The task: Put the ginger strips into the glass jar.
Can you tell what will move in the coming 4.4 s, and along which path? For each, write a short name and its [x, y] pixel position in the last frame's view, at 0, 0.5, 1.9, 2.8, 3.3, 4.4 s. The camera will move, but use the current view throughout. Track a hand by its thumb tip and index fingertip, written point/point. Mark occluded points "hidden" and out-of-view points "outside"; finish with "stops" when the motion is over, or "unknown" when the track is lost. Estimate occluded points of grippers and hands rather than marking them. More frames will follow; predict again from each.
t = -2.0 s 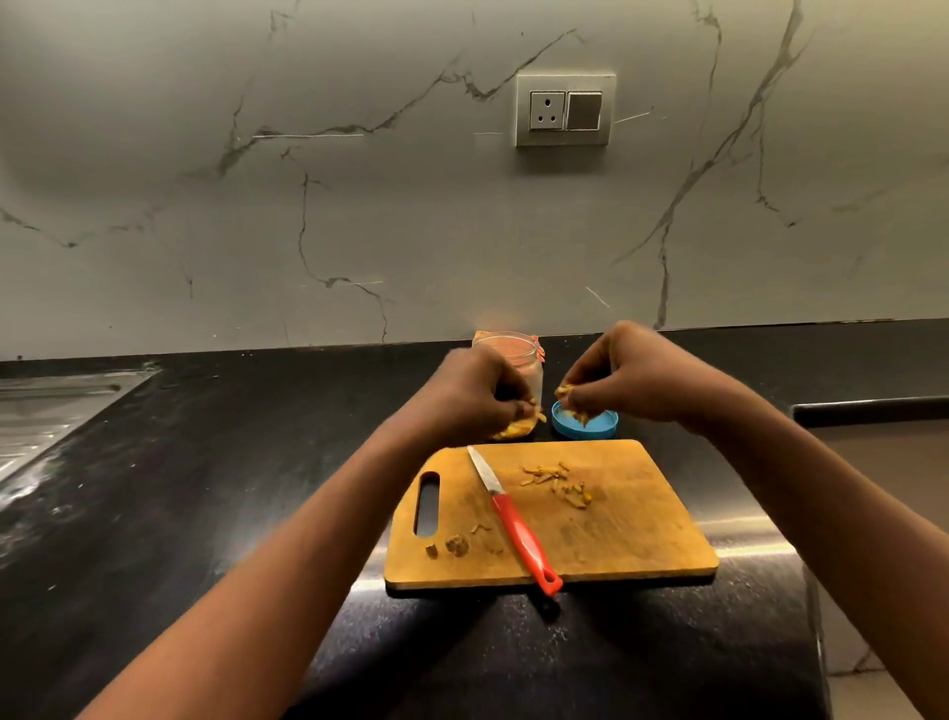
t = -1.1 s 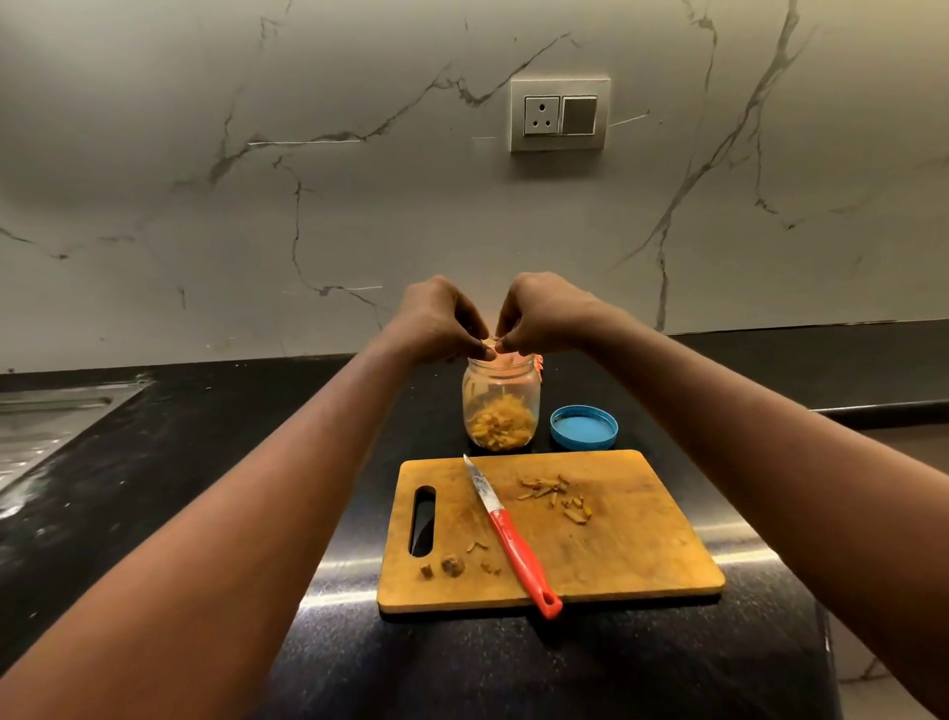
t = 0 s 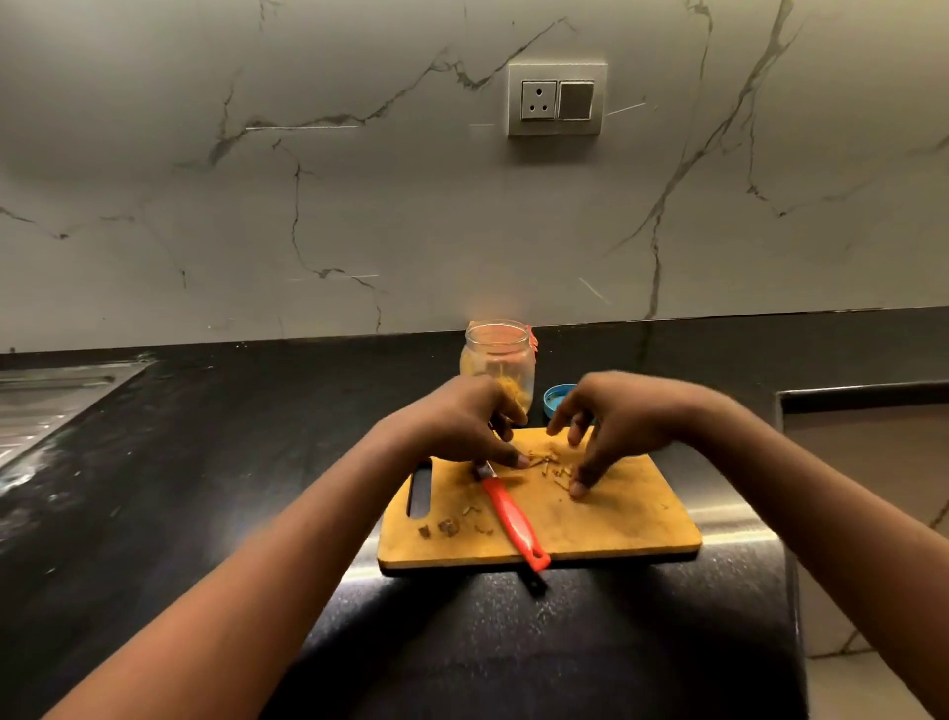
small pile of ginger strips: [553, 469] [543, 459] [516, 318] [499, 317] hidden hidden
left hand: [524, 459]/[530, 420] [529, 450]/[543, 441] [494, 330]/[494, 322] [489, 315]/[490, 309] [494, 324]/[494, 312] [516, 451]/[523, 447]
right hand: [569, 489]/[543, 435] [544, 461]/[539, 446] [532, 317]/[529, 318] [510, 318]/[505, 309] [506, 326]/[497, 306] [541, 454]/[532, 449]

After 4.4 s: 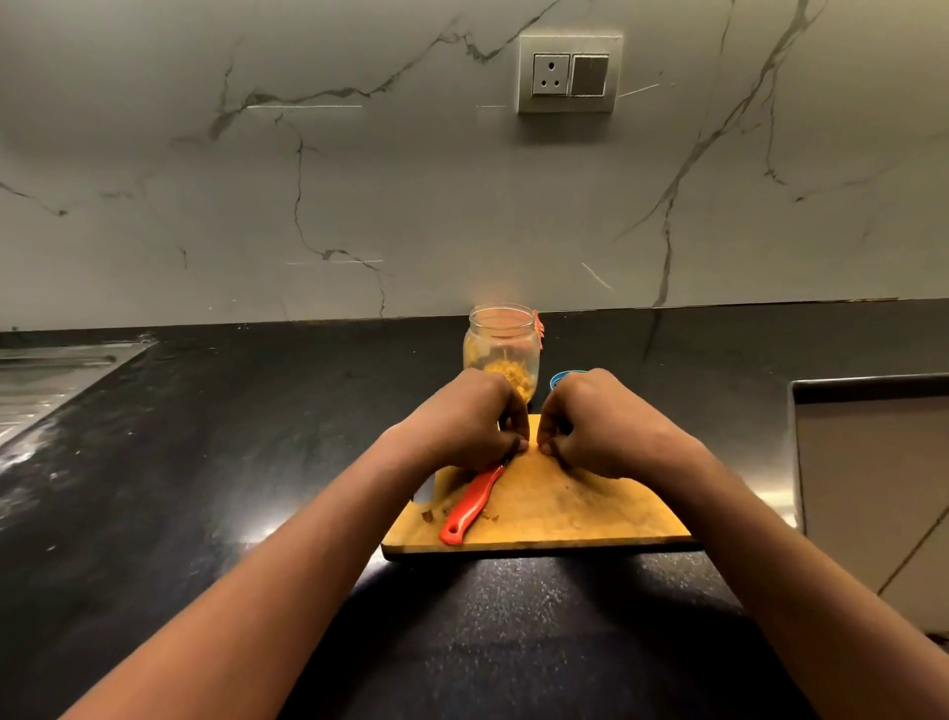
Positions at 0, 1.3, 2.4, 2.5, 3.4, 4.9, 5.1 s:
blue jar lid: [566, 382] [566, 382] [566, 382] [578, 384] [489, 291] [485, 318] [496, 320]
left hand: [523, 437]/[530, 432] [486, 298]/[490, 293] [531, 378]/[481, 316] [531, 379]/[484, 321] [529, 382]/[493, 329] [513, 380]/[478, 326] [518, 388]/[490, 328]
right hand: [548, 440]/[539, 434] [509, 296]/[509, 295] [549, 395]/[558, 351] [552, 401]/[560, 356] [499, 301]/[535, 268] [506, 320]/[528, 273] [498, 341]/[509, 288]

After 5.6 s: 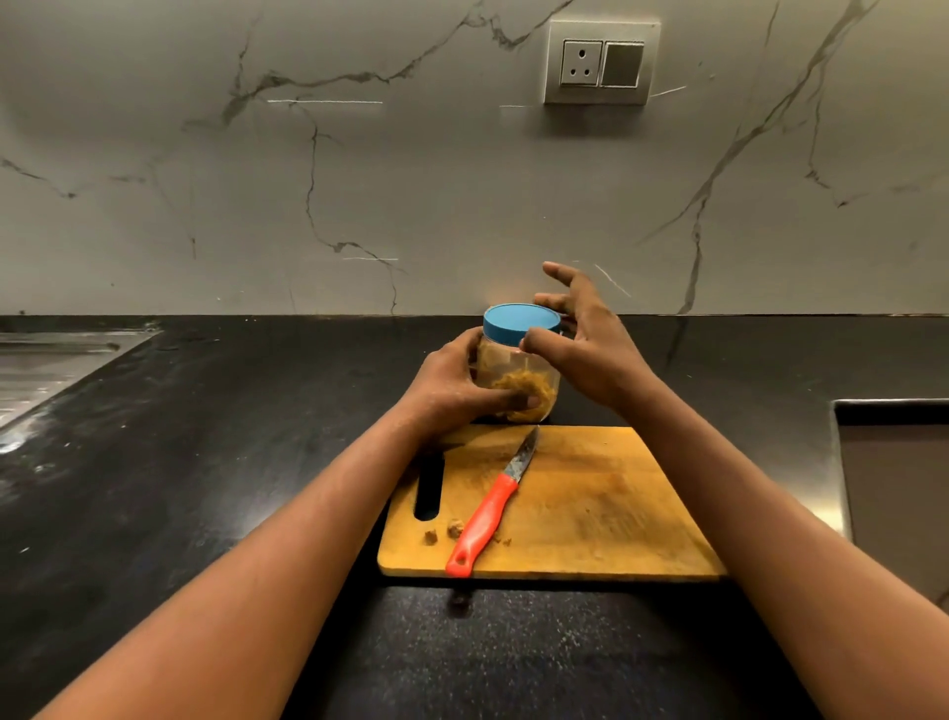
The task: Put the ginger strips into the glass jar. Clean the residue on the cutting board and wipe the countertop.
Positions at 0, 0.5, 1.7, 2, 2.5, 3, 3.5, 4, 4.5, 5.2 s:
glass jar: [519, 373] [517, 372] [518, 367] [571, 358] [624, 316] [611, 296] stops
blue jar lid: [522, 322] [521, 321] [522, 317] [577, 311] [630, 277] [615, 262] stops
left hand: [534, 394]/[503, 327] [535, 391]/[496, 317] [540, 383]/[502, 320] [580, 375]/[552, 356] [609, 382]/[576, 362] [604, 378]/[566, 366] [562, 356]/[523, 339] [522, 410]/[458, 352] [514, 404]/[438, 318] [532, 154]/[448, 27]
right hand: [520, 335]/[547, 265] [520, 333]/[551, 263] [508, 356]/[523, 310] [557, 347]/[578, 302] [609, 301]/[635, 275] [592, 281]/[623, 260] [592, 309]/[634, 250] [532, 442]/[582, 357] [530, 443]/[580, 347] [534, 163]/[617, 55]

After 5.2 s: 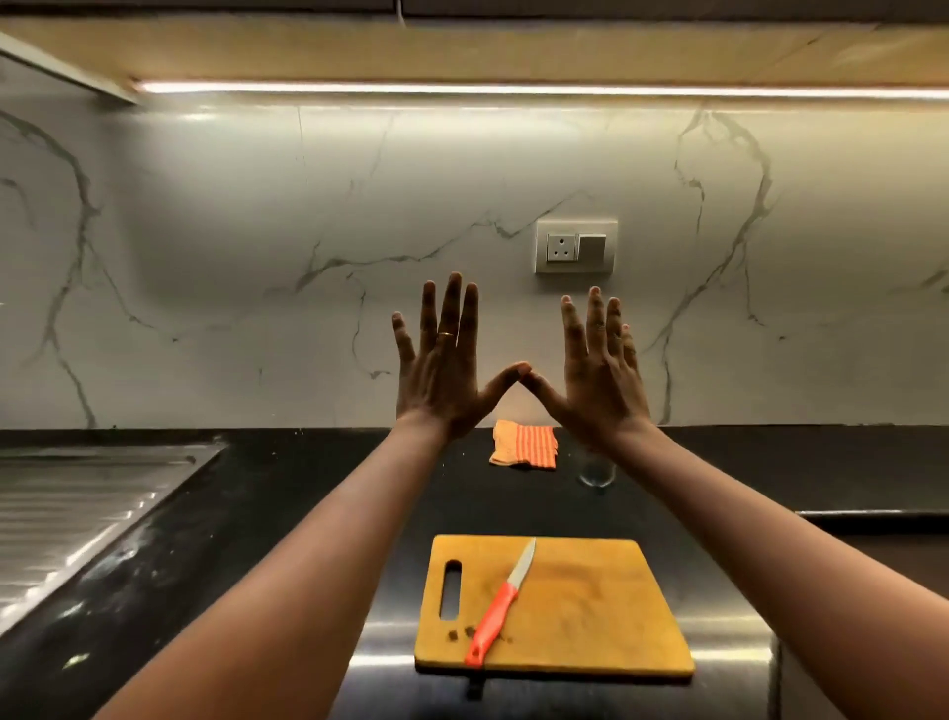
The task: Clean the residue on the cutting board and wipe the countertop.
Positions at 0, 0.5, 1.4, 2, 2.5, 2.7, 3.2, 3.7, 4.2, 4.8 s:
wooden cutting board: [546, 601] [546, 601] [546, 601] [546, 601] [546, 601] [548, 598] [589, 594] [751, 587] outside outside
red-handled knife: [504, 598] [504, 598] [504, 598] [504, 598] [516, 600] [530, 606] [661, 603] [910, 688] outside outside
brown ginger scraps: [467, 632] [467, 632] [467, 632] [467, 632] [467, 632] [467, 632] [547, 640] [757, 626] outside outside
left hand: [521, 365]/[468, 287] [528, 179]/[469, 96] [504, 70]/[448, 0] [474, 465]/[453, 417] [444, 596]/[432, 591] [460, 615]/[428, 583] [503, 603]/[505, 600] [696, 603]/[684, 596] outside outside
right hand: [522, 369]/[573, 300] [520, 193]/[576, 115] [534, 94]/[588, 15] [482, 483]/[482, 426] [496, 594]/[510, 600] [527, 607]/[520, 602] [674, 600]/[662, 581] [947, 692]/[899, 654] outside outside

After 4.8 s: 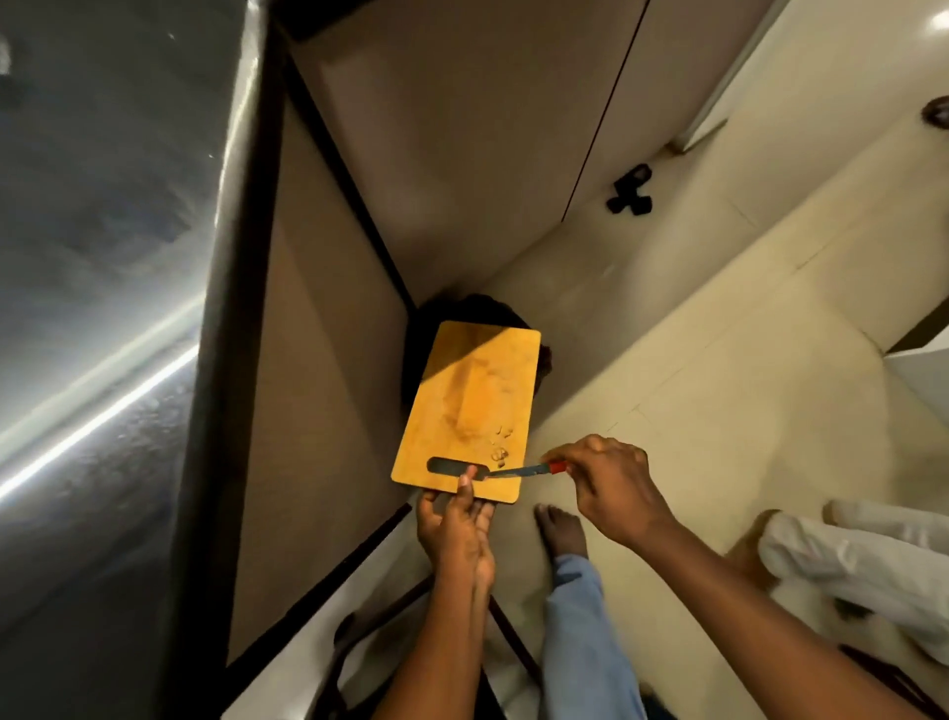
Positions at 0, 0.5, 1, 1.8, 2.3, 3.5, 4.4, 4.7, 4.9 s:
wooden cutting board: [473, 407] [450, 417] [443, 448] [437, 450] [448, 458] [422, 560] outside outside outside
red-handled knife: [558, 466] [526, 426] [508, 390] [504, 429] [531, 388] [696, 497] hidden hidden hidden
brown ginger scraps: [501, 450] [472, 424] [462, 383] hidden hidden hidden hidden hidden hidden
left hand: [472, 479]/[450, 471] [454, 481]/[433, 479] [443, 509]/[420, 508] [438, 503]/[409, 509] [444, 519]/[419, 519] outside outside outside outside
right hand: [573, 471]/[547, 459] [545, 426]/[516, 416] [521, 398]/[501, 383] [522, 435]/[495, 419] [543, 400]/[528, 385] [730, 548]/[753, 455] outside outside outside

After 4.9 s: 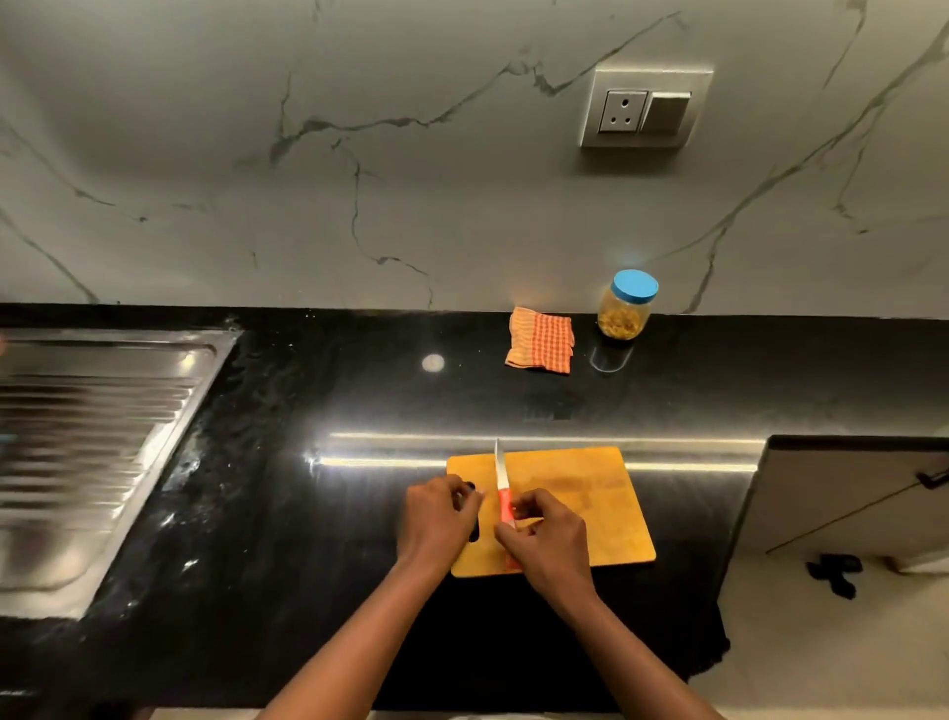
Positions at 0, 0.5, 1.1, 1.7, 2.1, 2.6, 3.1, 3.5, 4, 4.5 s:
wooden cutting board: [546, 508] [546, 508] [546, 508] [546, 508] [546, 508] [546, 508] [508, 492] [456, 368] [412, 340] [428, 338]
red-handled knife: [506, 502] [443, 467] [444, 467] [441, 463] [438, 465] [441, 464] [404, 440] [349, 350] [307, 342] [332, 343]
orange checked cloth: [540, 340] [540, 340] [541, 323] [515, 451] [558, 470] [605, 510] [622, 430] [610, 381] [521, 334] [584, 376]
left hand: [483, 488]/[469, 501] [444, 479]/[451, 488] [470, 481]/[444, 477] [469, 482]/[443, 485] [468, 483]/[442, 484] [466, 481]/[444, 483] [431, 461]/[427, 458] [379, 363]/[377, 366] [340, 351]/[339, 350] [361, 347]/[361, 343]
right hand: [500, 526]/[508, 515] [500, 386]/[512, 360] [545, 349]/[534, 328] [523, 485]/[499, 458] [563, 518]/[535, 474] [610, 560]/[595, 501] [643, 462]/[645, 425] [585, 388]/[608, 369] [488, 342]/[506, 330] [568, 394]/[581, 362]

